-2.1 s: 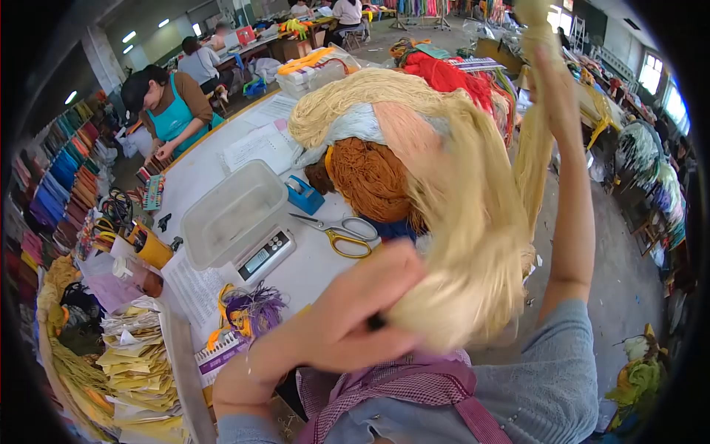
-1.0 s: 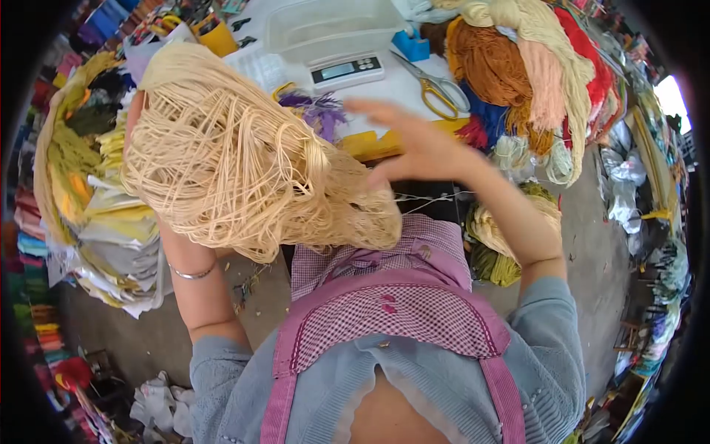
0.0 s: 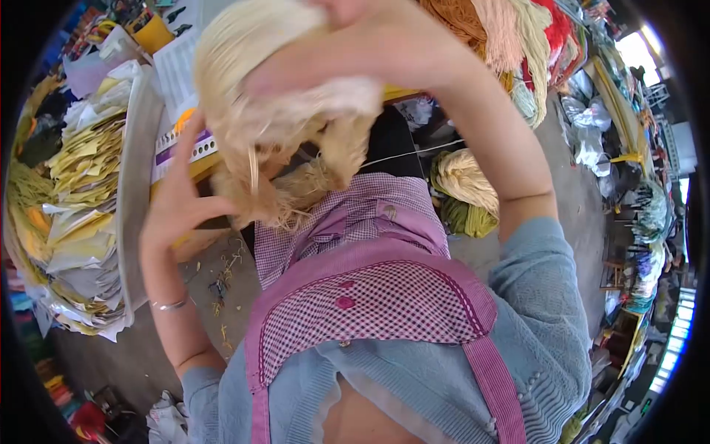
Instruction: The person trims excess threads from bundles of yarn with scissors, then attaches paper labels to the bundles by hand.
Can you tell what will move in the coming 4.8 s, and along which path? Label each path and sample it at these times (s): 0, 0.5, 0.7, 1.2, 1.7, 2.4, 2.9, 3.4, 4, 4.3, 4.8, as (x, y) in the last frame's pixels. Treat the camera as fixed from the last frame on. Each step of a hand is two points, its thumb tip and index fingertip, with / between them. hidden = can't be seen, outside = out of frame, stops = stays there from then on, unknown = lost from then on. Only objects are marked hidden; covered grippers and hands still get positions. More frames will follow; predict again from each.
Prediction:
cream yarn hank: (288, 111) (190, 228) (167, 225) (131, 157) (202, 143) (321, 96) (409, 79) (353, 136) (325, 114) (337, 141) (321, 168)
left hand: (235, 198)/(206, 124) (78, 228)/(87, 203) (65, 236)/(72, 212) (26, 183)/(63, 106) (44, 189)/(71, 137) (260, 189)/(274, 176) (255, 171)/(268, 164) (239, 120)/(246, 82) (235, 120)/(227, 73) (254, 145)/(229, 81) (277, 205)/(264, 161)
right hand: (261, 93)/(247, 53) (404, 161)/(410, 149) (438, 213)/(451, 224) (269, 162)/(257, 91) (372, 32)/(347, 38) (439, 6)/outside (524, 27)/outside (517, 82)/(521, 49) (467, 119)/(474, 94) (436, 116)/(446, 82) (401, 179)/(393, 137)

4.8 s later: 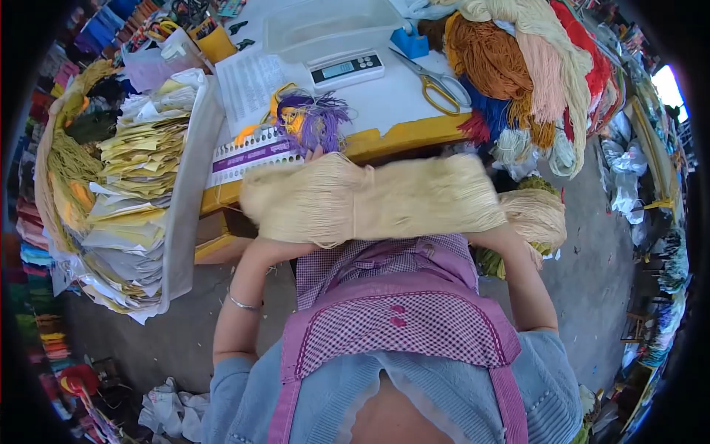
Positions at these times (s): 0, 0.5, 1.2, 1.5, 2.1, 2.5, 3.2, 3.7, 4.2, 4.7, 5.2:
cream yarn hank: (372, 202) (297, 187) (257, 173) (276, 163) (280, 160) (343, 142) (364, 142) (364, 144) (302, 157) (288, 136) (327, 138)
scissors with gold and grey handles: (432, 82) (428, 81) (428, 118) (361, 176) (345, 207) (416, 92) (578, 120) (454, 113) (463, 118) (372, 193) (424, 111)
left hand: (327, 230)/(319, 188) (194, 193)/(280, 115) (178, 153)/(241, 102) (202, 132)/(265, 90) (210, 130)/(276, 88) (424, 182)/(371, 73) (273, 186)/(238, 112) (439, 169)/(415, 83) (176, 126)/(230, 65) (216, 104)/(266, 65) (403, 144)/(361, 66)
right hand: (443, 220)/(440, 180) (444, 94)/(448, 83) (442, 154)/(433, 136) (374, 234)/(355, 205) (371, 220)/(361, 235) (378, 134)/(386, 104) (550, 123)/(548, 107) (402, 173)/(415, 127) (426, 166)/(430, 131) (416, 211)/(382, 225) (376, 185)/(382, 120)

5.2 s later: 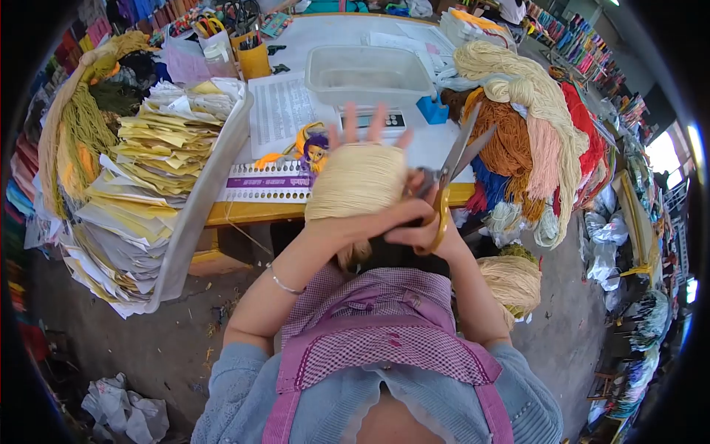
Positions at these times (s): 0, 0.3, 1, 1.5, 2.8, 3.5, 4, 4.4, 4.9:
cream yarn hank: (357, 186) (409, 196) (326, 175) (336, 177) (442, 194) (338, 202) (359, 191) (348, 185) (354, 184)
scissors with gold and grey handles: (444, 180) (540, 155) (388, 234) (390, 231) (600, 169) (492, 172) (435, 138) (494, 137) (409, 144)
left hand: (424, 206)/(403, 131) (401, 218)/(383, 148) (264, 115)/(321, 86) (277, 114)/(335, 89) (382, 202)/(380, 162) (220, 158)/(332, 102) (281, 126)/(374, 113) (276, 122)/(358, 109) (277, 117)/(368, 104)
right hand: (389, 237)/(406, 181) (488, 180)/(493, 150) (416, 259)/(381, 261) (397, 263)/(392, 258) (572, 163)/(564, 135) (444, 200)/(442, 180) (395, 158)/(413, 147) (454, 141)/(464, 140) (379, 174)/(394, 167)

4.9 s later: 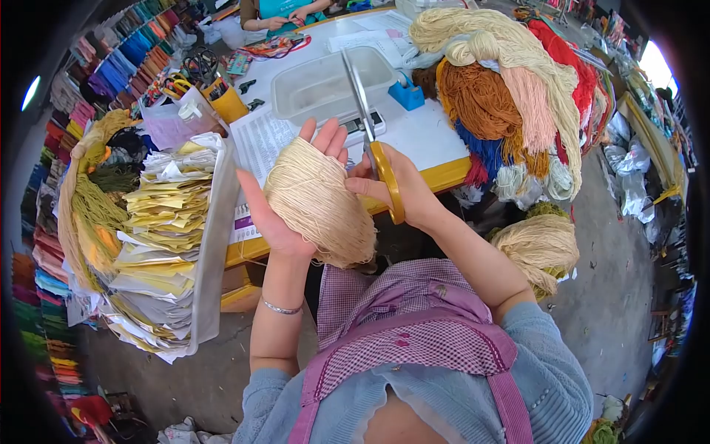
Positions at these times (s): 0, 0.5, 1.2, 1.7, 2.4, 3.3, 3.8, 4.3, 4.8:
cream yarn hank: (322, 203) (309, 205) (356, 189) (423, 186) (354, 191) (412, 184) (396, 200) (473, 189) (388, 201)
scissors with gold and grey handles: (372, 144) (448, 129) (430, 151) (589, 104) (424, 147) (585, 99) (515, 161) (609, 153) (509, 159)
left hand: (232, 169)/(314, 123) (218, 173)/(287, 124) (429, 219)/(385, 118) (365, 206)/(344, 162) (426, 195)/(384, 116) (345, 197)/(323, 160) (465, 210)/(413, 126) (446, 217)/(421, 144) (287, 134)/(348, 91)
right hand: (351, 183)/(366, 171) (405, 160)/(416, 152) (394, 178)/(398, 150) (548, 110)/(537, 86) (391, 169)/(385, 136) (553, 97)/(542, 77) (461, 203)/(459, 152) (570, 178)/(564, 134) (466, 182)/(465, 169)

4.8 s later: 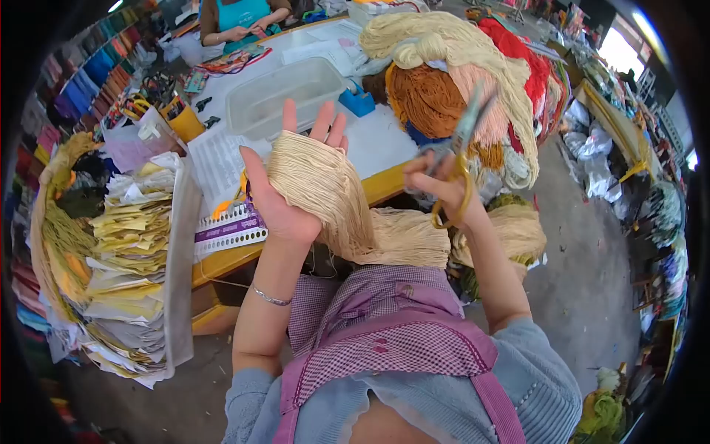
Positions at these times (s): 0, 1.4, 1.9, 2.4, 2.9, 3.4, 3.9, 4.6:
cream yarn hank: (338, 205) (393, 170) (446, 122) (347, 192) (348, 173) (355, 187) (346, 202) (345, 208)
scissors with gold and grey handles: (458, 153) (481, 86) (591, 8) (493, 166) (388, 222) (374, 200) (372, 206) (377, 199)
left hand: (236, 148)/(293, 102) (458, 94)/(443, 86) (432, 142)/(433, 90) (306, 68)/(345, 63) (360, 83)/(342, 69) (336, 152)/(357, 148) (339, 160)/(376, 163) (343, 180)/(361, 178)
right hand: (416, 180)/(415, 167) (425, 120)/(431, 91) (541, 26)/outside (473, 167)/(470, 163) (425, 206)/(353, 264) (386, 198)/(356, 239) (384, 213)/(367, 246) (399, 183)/(378, 230)

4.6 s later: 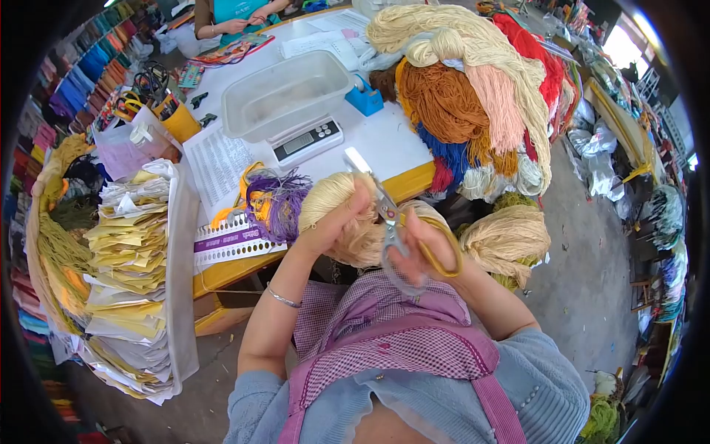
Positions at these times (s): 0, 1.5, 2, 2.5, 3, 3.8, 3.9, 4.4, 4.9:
cream yarn hank: (355, 220) (447, 162) (510, 30) (547, 57) (525, 45) (525, 45) (525, 45) (525, 45) hidden
knotted cream yarn bundle: (497, 64) (497, 64) (497, 64) (497, 64) (497, 64) (497, 64) (497, 64) (508, 91) (510, 37)
cream yarn hank: (433, 22) (433, 22) (433, 22) (443, 4) outside (186, 325) (222, 311) (266, 313) (268, 312)
scissors with gold and grey handles: (394, 218) hidden (385, 145) stops
left hand: (353, 192)/(372, 186) outside outside outside unknown
right hand: (417, 200)/(393, 249) (545, 278)/(534, 247) (548, 54)/(564, 54) (505, 36)/(510, 30) (568, 45)/(548, 38) (341, 308)/(314, 274) (355, 272)/(344, 248) (480, 108)/(479, 85) (449, 36)/(450, 26)

